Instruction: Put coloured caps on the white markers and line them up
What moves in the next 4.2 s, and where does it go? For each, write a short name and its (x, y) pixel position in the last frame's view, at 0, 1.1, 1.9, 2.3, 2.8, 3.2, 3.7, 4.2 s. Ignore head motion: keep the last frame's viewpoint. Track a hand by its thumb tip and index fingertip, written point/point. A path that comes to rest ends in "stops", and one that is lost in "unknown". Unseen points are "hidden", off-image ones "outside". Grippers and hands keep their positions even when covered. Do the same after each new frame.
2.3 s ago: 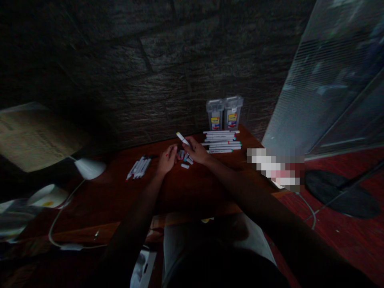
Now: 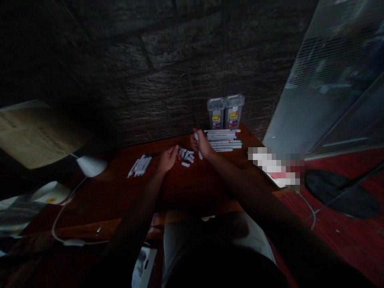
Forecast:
white marker with yellow cap: (198, 146) (199, 146) (197, 145) (197, 145) (193, 144) (194, 142) (189, 142) (186, 144)
left hand: (179, 146)/(182, 151) (179, 146)/(183, 153) (192, 160)/(189, 156) (193, 160)/(191, 159) (192, 160)/(190, 158) (187, 152)/(187, 152) (182, 150)/(183, 146) (180, 149)/(180, 146)
right hand: (193, 124)/(196, 140) (194, 123)/(195, 141) (194, 128)/(193, 136) (194, 130)/(194, 137) (190, 135)/(193, 139) (193, 131)/(195, 135) (189, 134)/(192, 137) (189, 137)/(191, 136)

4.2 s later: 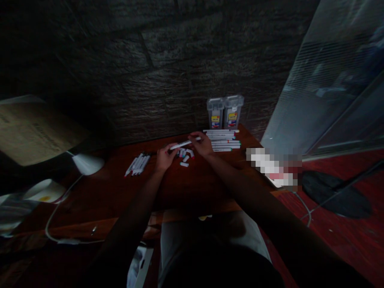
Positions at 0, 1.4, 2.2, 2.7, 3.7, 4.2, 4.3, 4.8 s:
left hand: (179, 149)/(178, 145) (178, 148)/(178, 144) (178, 146)/(178, 151) (182, 149)/(181, 148) (183, 151)/(184, 149) (185, 153)/(185, 152) stops
right hand: (188, 137)/(190, 135) (189, 137)/(190, 140) (190, 138)/(190, 141) (187, 139)/(188, 148) (187, 141)/(188, 150) (185, 143)/(186, 152) stops

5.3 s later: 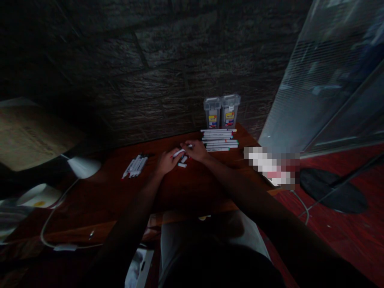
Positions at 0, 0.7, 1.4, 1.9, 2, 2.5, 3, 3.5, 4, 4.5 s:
right hand: (181, 144)/(182, 150) (180, 145)/(180, 147) (180, 146)/(181, 150) (180, 146)/(181, 150) (180, 146)/(181, 150) (180, 145)/(181, 150) (180, 142)/(180, 145) (180, 140)/(181, 142) (180, 141)/(186, 151) (178, 141)/(181, 147)

